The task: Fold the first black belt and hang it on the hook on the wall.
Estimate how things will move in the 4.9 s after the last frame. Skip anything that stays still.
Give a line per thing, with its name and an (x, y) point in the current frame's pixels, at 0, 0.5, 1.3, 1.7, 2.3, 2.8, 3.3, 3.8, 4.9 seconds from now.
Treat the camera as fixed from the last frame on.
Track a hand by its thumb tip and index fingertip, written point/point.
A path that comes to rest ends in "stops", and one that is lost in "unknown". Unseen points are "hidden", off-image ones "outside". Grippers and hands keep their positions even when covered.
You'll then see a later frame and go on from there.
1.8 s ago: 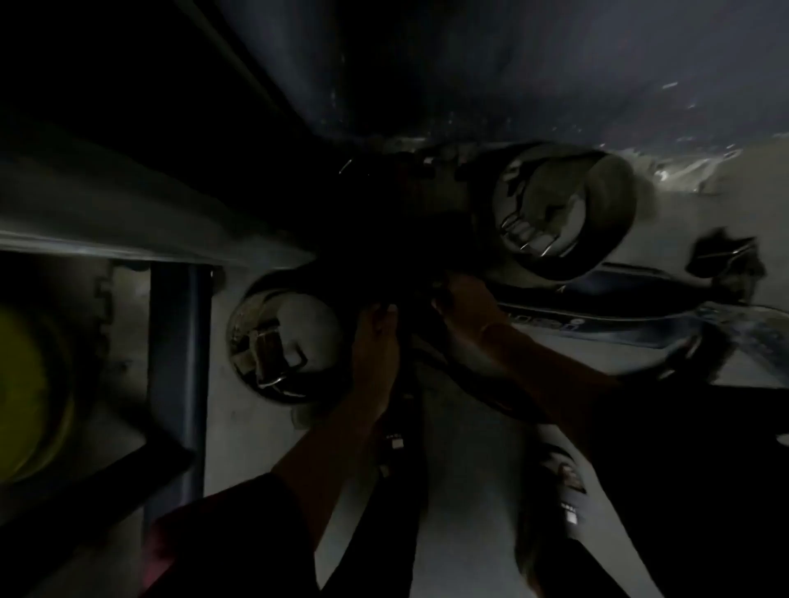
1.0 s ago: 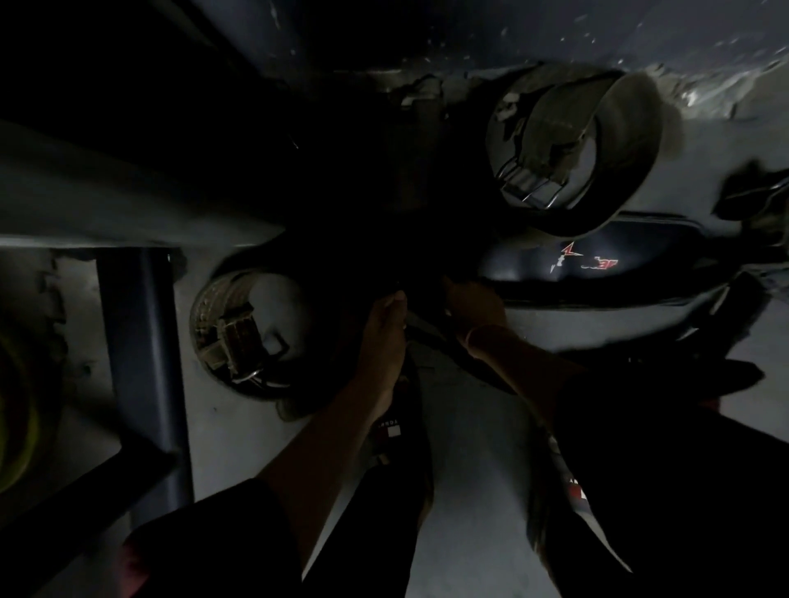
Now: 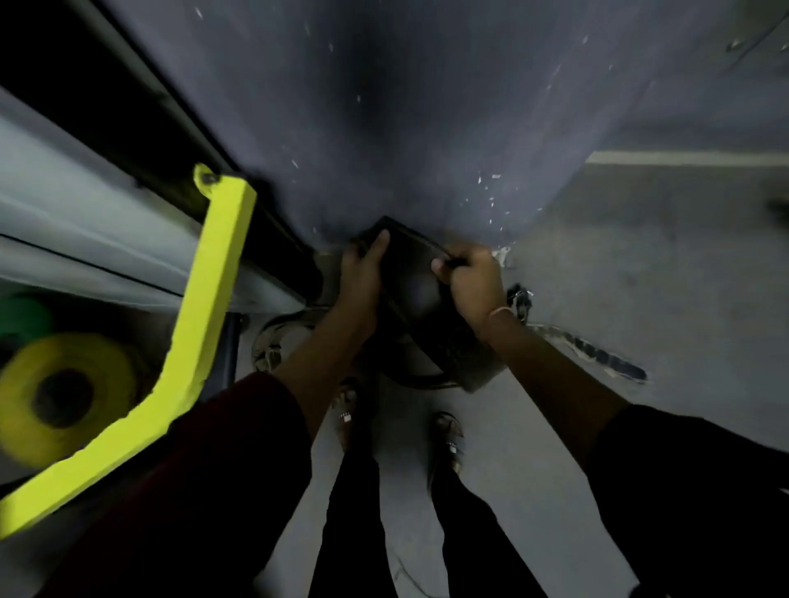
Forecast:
black leather USI weightlifting belt: (438, 321) (382, 258) hidden hidden hidden hidden hidden hidden hidden
left hand: (388, 235)/(382, 232) outside unknown
right hand: (431, 266)/(431, 258) outside unknown

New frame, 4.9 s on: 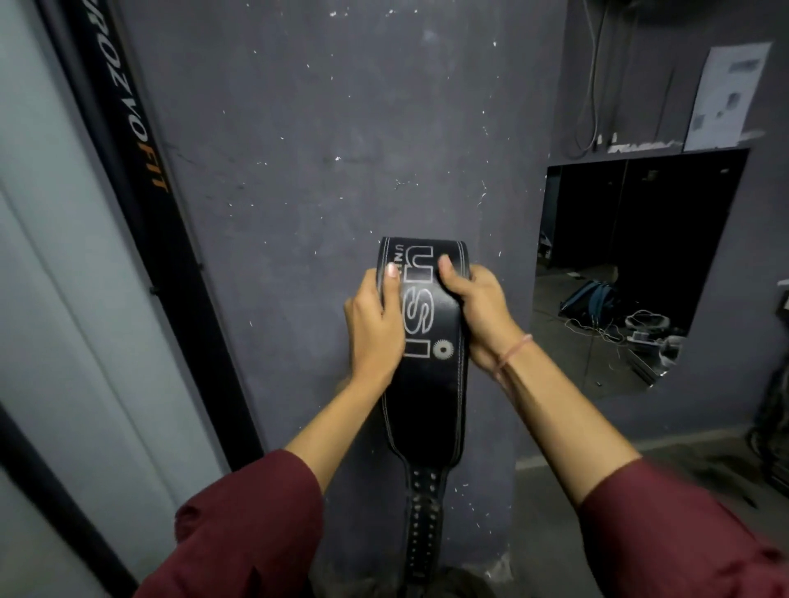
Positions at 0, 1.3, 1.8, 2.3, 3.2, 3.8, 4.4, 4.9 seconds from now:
black leather USI weightlifting belt: (424, 327) (448, 419) (439, 441) (430, 431) (451, 416) (461, 440) (488, 410) (493, 395)
left hand: (389, 266)/(398, 293) (420, 276)/(415, 256) (410, 227)/(415, 221) (423, 221)/(431, 220) (445, 330)/(437, 319) (417, 189)/(440, 224) (457, 213)/(450, 210) (436, 215)/(453, 208)
right hand: (431, 267)/(419, 270) (435, 318)/(438, 317) (434, 312)/(439, 324) (438, 285)/(444, 298) (454, 217)/(444, 210) (456, 270)/(451, 269) (514, 222)/(503, 211) (486, 209)/(484, 193)

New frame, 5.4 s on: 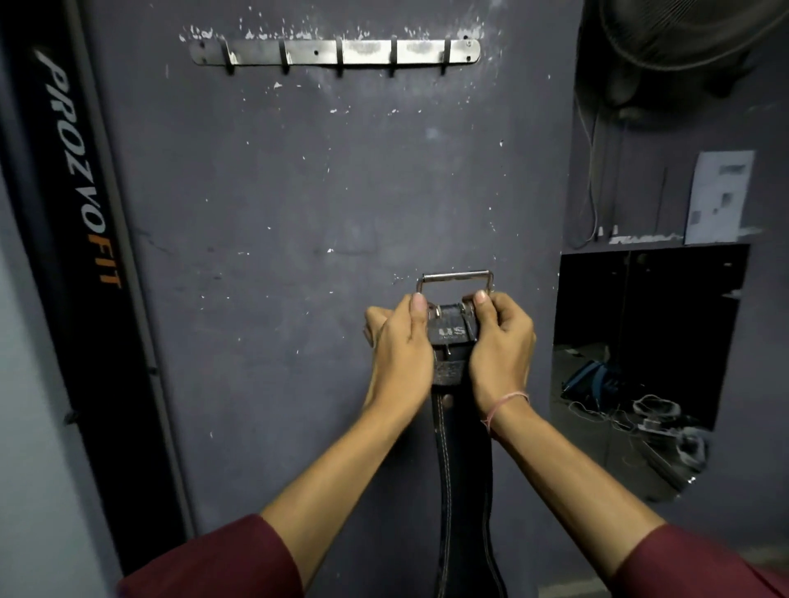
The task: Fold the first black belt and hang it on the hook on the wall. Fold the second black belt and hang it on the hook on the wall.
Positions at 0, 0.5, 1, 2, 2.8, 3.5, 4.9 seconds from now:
black leather USI weightlifting belt: (464, 481) (455, 296) (483, 215) (470, 256) (486, 250) stops
left hand: (415, 297)/(429, 327) (414, 179)/(430, 207) (422, 45)/(428, 80) (429, 146)/(422, 146) (388, 418)/(384, 409) outside outside
right hand: (482, 292)/(470, 316) (482, 190)/(462, 201) (484, 58)/(493, 77) (464, 150)/(464, 138) (420, 421)/(421, 408) outside outside

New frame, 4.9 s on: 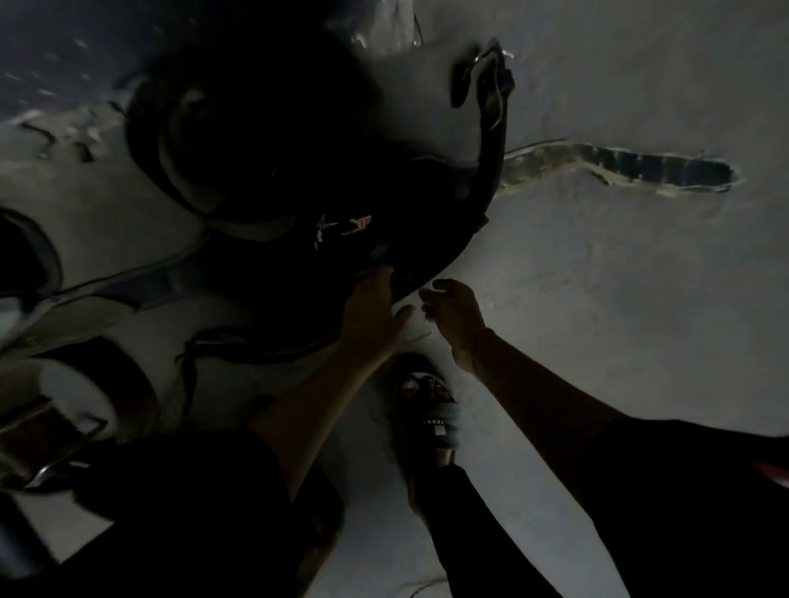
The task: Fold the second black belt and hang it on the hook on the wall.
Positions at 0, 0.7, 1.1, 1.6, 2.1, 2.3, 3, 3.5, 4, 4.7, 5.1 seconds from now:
black leather USI weightlifting belt: (401, 286) (375, 332) (150, 566) hidden hidden hidden hidden hidden hidden hidden hidden
left hand: (416, 309)/(390, 274) (343, 304)/(369, 288) outside unknown
right hand: (420, 294)/(425, 287) (393, 277)/(440, 279) (61, 521)/(274, 298) unknown

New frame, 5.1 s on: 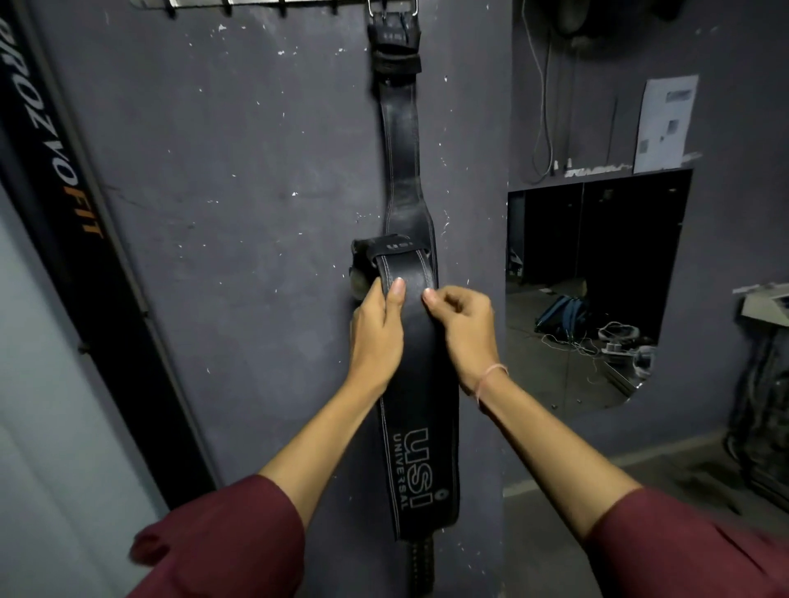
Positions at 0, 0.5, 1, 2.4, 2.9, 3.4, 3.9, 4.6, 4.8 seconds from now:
black leather USI weightlifting belt: (419, 407) (385, 383) (382, 374) (372, 339) (387, 345) (389, 395) (396, 398) (403, 421) (392, 445)
left hand: (399, 275)/(409, 278) (362, 209)/(356, 257) (345, 205)/(337, 247) (347, 257)/(346, 285) (354, 259)/(351, 298) (354, 240)/(361, 258) (366, 248)/(360, 257) (338, 204)/(354, 228) (358, 225)/(370, 243)
right hand: (424, 290)/(437, 322) (384, 332)/(389, 302) (373, 348)/(380, 322) (372, 403)/(378, 375) (381, 332)/(390, 305) (370, 350)/(378, 299) (380, 272)/(386, 271) (373, 332)/(382, 308) (385, 267)/(382, 267)

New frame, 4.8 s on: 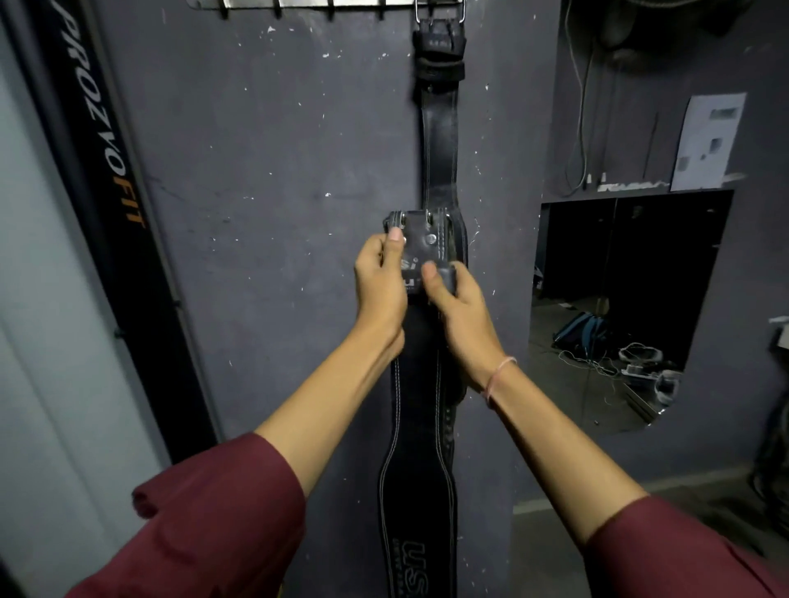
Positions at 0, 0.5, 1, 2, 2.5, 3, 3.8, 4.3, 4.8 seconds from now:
black leather USI weightlifting belt: (417, 456) (415, 452) (418, 461) (448, 471) (435, 471) (406, 467) (371, 321) (398, 192) (395, 178)
left hand: (396, 230)/(406, 249) (383, 214)/(396, 235) (376, 224)/(388, 246) (401, 229)/(435, 255) (387, 235)/(384, 238) (368, 249)/(392, 260) (331, 160)/(348, 199) (355, 22)/(365, 61) outside/(350, 7)
right hand: (421, 275)/(417, 274) (412, 346)/(411, 345) (415, 328)/(414, 296) (436, 264)/(437, 273) (434, 276)/(453, 251) (414, 296)/(431, 244) (391, 172)/(388, 197) (412, 34)/(412, 69) outside

